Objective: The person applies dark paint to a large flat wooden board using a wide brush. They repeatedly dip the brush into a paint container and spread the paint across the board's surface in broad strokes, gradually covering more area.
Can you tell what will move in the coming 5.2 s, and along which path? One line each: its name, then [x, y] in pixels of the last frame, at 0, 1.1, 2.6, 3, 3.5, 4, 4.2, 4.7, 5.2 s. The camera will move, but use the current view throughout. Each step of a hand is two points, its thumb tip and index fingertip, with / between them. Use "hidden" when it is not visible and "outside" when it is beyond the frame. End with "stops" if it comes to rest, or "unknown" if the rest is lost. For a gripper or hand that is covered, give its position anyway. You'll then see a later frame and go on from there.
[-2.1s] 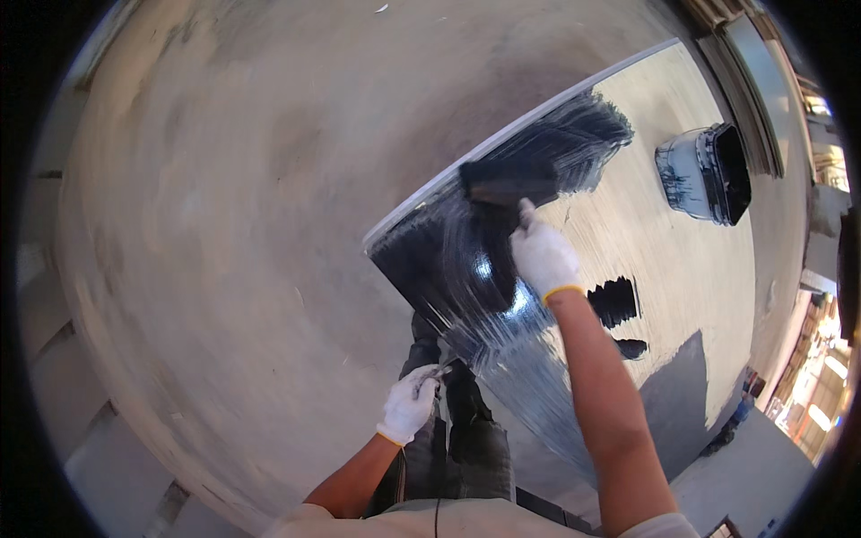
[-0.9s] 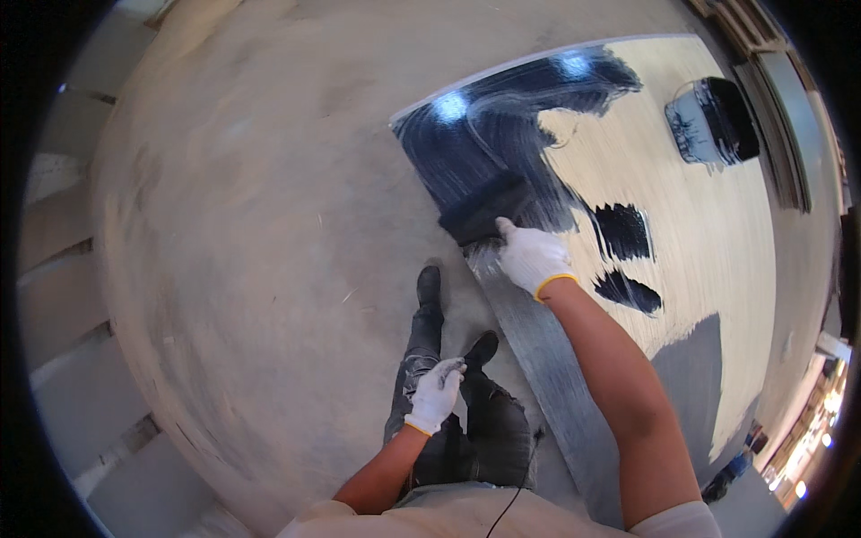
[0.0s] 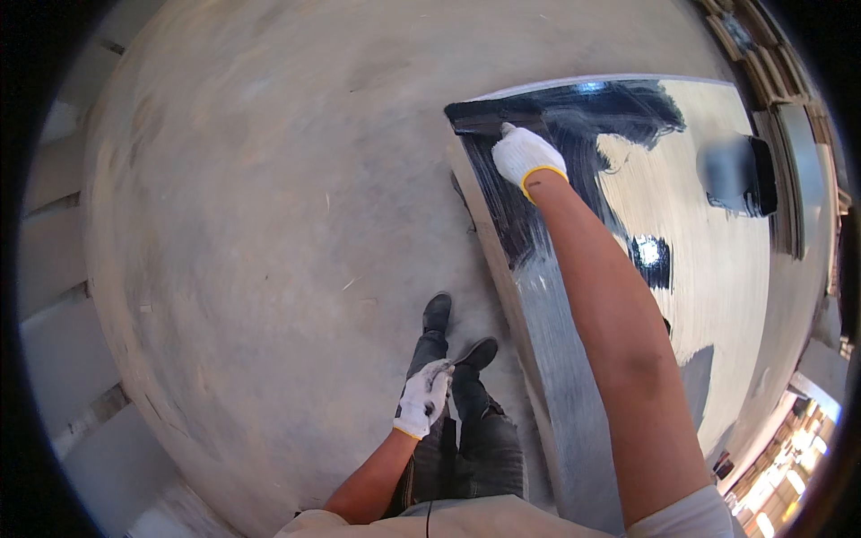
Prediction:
wide black paint brush: [499, 126] [555, 261] [616, 395] [624, 387] [658, 366] [649, 360] [600, 406] [607, 376] [585, 349]
left hand: [442, 375]/[449, 365] [486, 399]/[491, 388] [478, 407]/[480, 397] [477, 405]/[480, 396] [460, 397]/[462, 388] [473, 402]/[474, 396] [465, 400]/[466, 392] [474, 410]/[476, 400] [466, 384]/[470, 375]
right hand: [503, 143]/[503, 133] [563, 302]/[563, 272] [606, 423]/[613, 409] [615, 415]/[622, 399] [649, 397]/[657, 379] [633, 392]/[643, 375] [589, 436]/[599, 415] [586, 406]/[598, 391] [563, 384]/[577, 365]

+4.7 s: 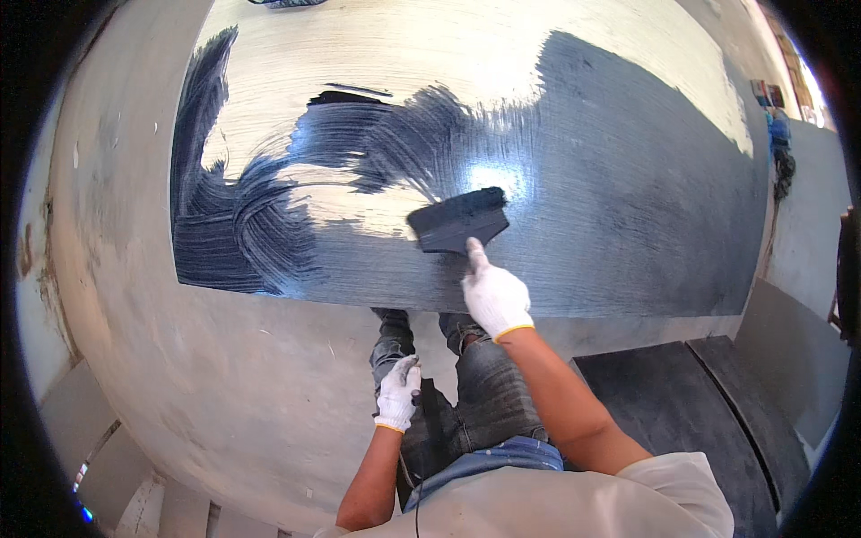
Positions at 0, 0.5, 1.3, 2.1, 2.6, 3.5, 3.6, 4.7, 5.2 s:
wide black paint brush: [460, 225] [395, 247] [416, 223] [464, 254] [447, 176] [316, 166] [321, 137] [296, 243] [226, 74]
left hand: [415, 369]/[414, 357] [381, 363]/[383, 351] [303, 353]/[309, 342] [326, 358]/[331, 349] [338, 358]/[341, 348] [331, 355]/[334, 344] [330, 352]/[332, 342] [315, 349]/[321, 339] [290, 345]/[295, 336]
right hand: [471, 275]/[477, 243] [406, 299]/[411, 263] [409, 270]/[431, 245] [465, 299]/[479, 272] [458, 217]/[468, 183] [330, 226]/[338, 193] [336, 189]/[347, 160] [306, 288]/[308, 246] [236, 115]/[245, 102]

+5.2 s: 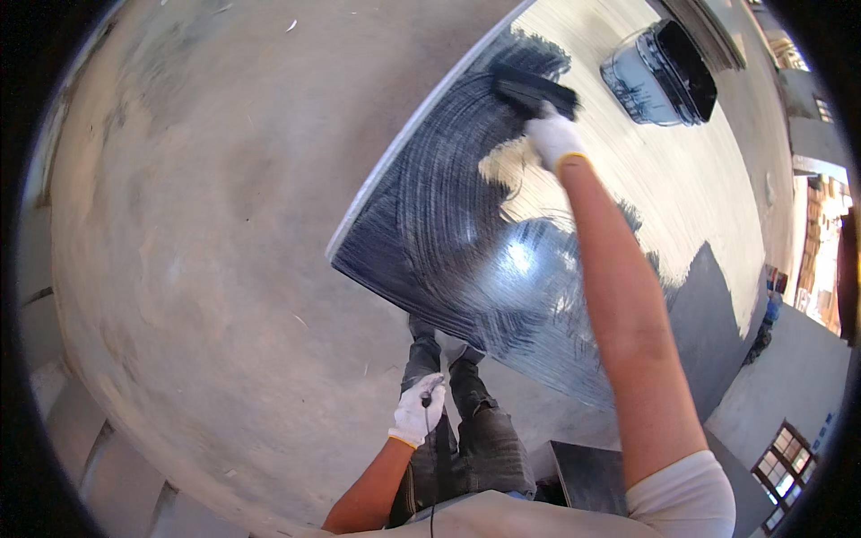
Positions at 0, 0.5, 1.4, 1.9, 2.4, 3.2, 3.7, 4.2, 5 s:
wide black paint brush: [535, 94] [460, 149] [522, 84] [551, 244] [594, 303] [584, 281] [579, 298] [558, 339] [571, 353]
left hand: [442, 388]/[442, 378] [424, 390]/[425, 381] [433, 390]/[433, 381] [452, 399]/[451, 389] [456, 412]/[455, 402] [487, 419]/[485, 409] [490, 420]/[488, 410] [517, 396]/[517, 391] [559, 382]/[533, 383]
right hand: [522, 143]/[526, 133] [479, 186]/[492, 154] [535, 125]/[540, 99] [574, 276]/[570, 241] [613, 330]/[608, 302] [593, 312]/[597, 285] [585, 340]/[589, 312] [555, 369]/[560, 346] [541, 427]/[543, 400]

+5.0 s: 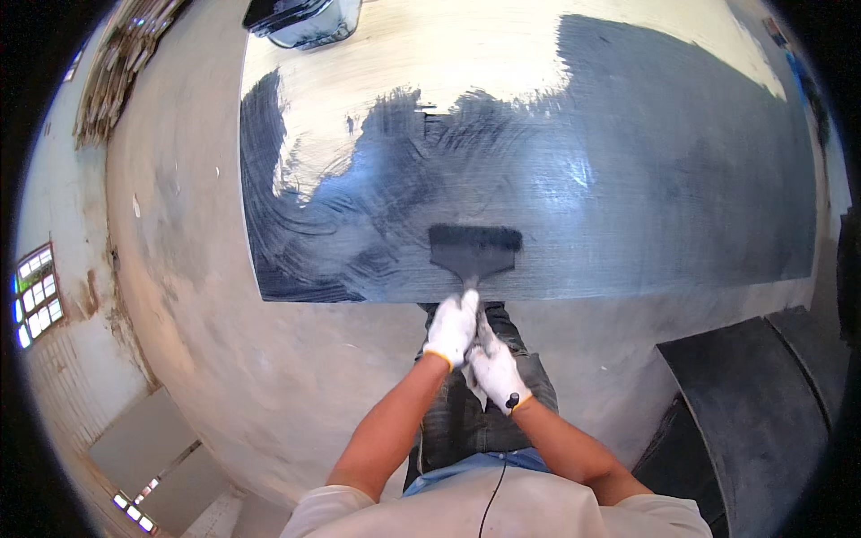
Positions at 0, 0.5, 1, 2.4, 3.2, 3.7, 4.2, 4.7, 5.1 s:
wide black paint brush: [475, 254] [491, 263] [366, 301] [263, 281] [295, 268] [276, 261] [262, 135] [281, 151] [298, 178]
left hand: [468, 293]/[459, 306] [480, 286]/[476, 311] [366, 324]/[372, 333] [280, 285]/[291, 294] [305, 293]/[311, 306] [273, 283]/[276, 295] [251, 155]/[249, 163] [261, 169]/[255, 178] [277, 201]/[267, 210]
right hand: [471, 352]/[475, 319] [542, 366]/[546, 336] [586, 401]/[583, 395] [569, 372]/[571, 356] [568, 353]/[569, 334] [563, 353]/[566, 337] [473, 355]/[480, 345] [470, 355]/[477, 346] [461, 340]/[465, 330]

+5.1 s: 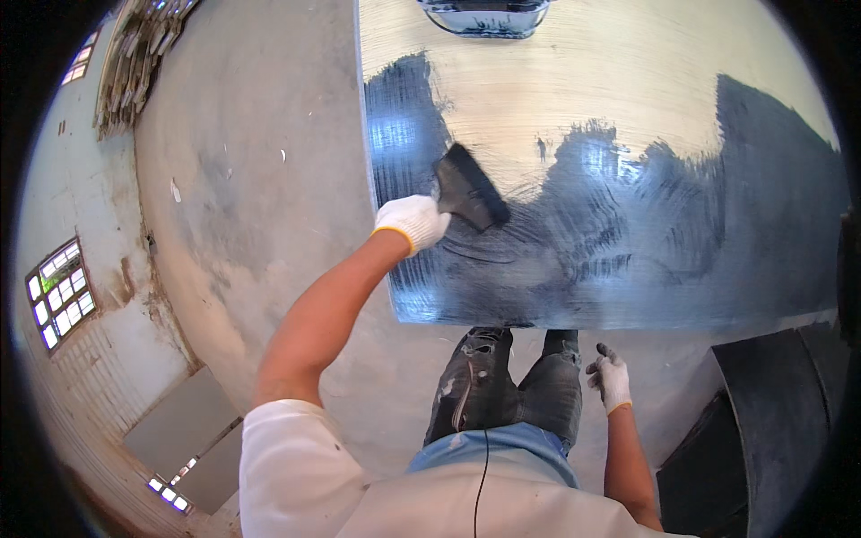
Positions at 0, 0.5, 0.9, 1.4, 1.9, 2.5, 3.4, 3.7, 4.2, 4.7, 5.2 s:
wide black paint brush: [468, 191] [465, 187] [468, 182] [472, 223] [453, 223] [529, 216] [456, 222] [490, 201] [522, 189] [548, 206] [536, 215]
left hand: [446, 217]/[422, 223] [450, 209]/[422, 210] [454, 206]/[427, 209] [449, 242]/[423, 245] [429, 242]/[406, 243] [501, 230]/[474, 232] [442, 242]/[416, 248] [468, 222]/[438, 223] [519, 219]/[496, 229] [525, 221]/[496, 218] [525, 227]/[494, 214]
right hand: [604, 358]/[602, 347] [602, 373]/[600, 359] [599, 369]/[597, 353] [598, 360]/[596, 344] [609, 367]/[605, 350] [610, 364]/[606, 348] [621, 366]/[616, 350] [620, 363]/[617, 348] [613, 362]/[610, 346] [621, 362]/[616, 346] [638, 367]/[634, 351]

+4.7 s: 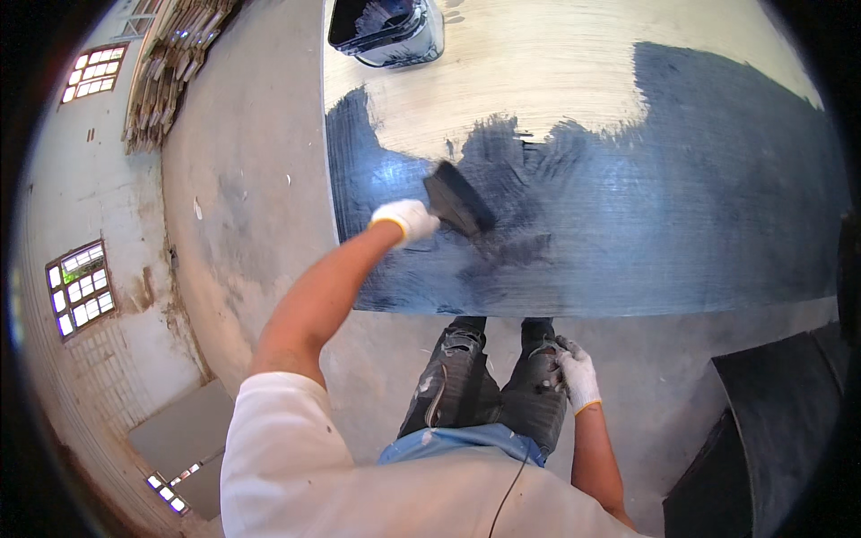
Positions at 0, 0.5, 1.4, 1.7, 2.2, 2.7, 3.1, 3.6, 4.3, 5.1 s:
wide black paint brush: [457, 200] [443, 208] [524, 204] [536, 241] [429, 293] [379, 214] [359, 182] [443, 157] [580, 119] [557, 60]
left hand: [432, 214]/[414, 216] [427, 217]/[407, 211] [532, 230]/[525, 250] [541, 285]/[543, 289] [442, 319]/[456, 316] [376, 248]/[396, 253] [364, 202]/[382, 209] [431, 191]/[450, 194] [390, 168]/[398, 162] [367, 66]/[376, 67]
right hand: [560, 353]/[558, 339] [583, 360]/[580, 344] [563, 307]/[559, 298] [551, 283]/[543, 290] [442, 309]/[457, 313] [399, 239]/[409, 250] [365, 200]/[381, 204] [444, 184]/[440, 194] [596, 152]/[607, 149] [590, 85]/[591, 69]

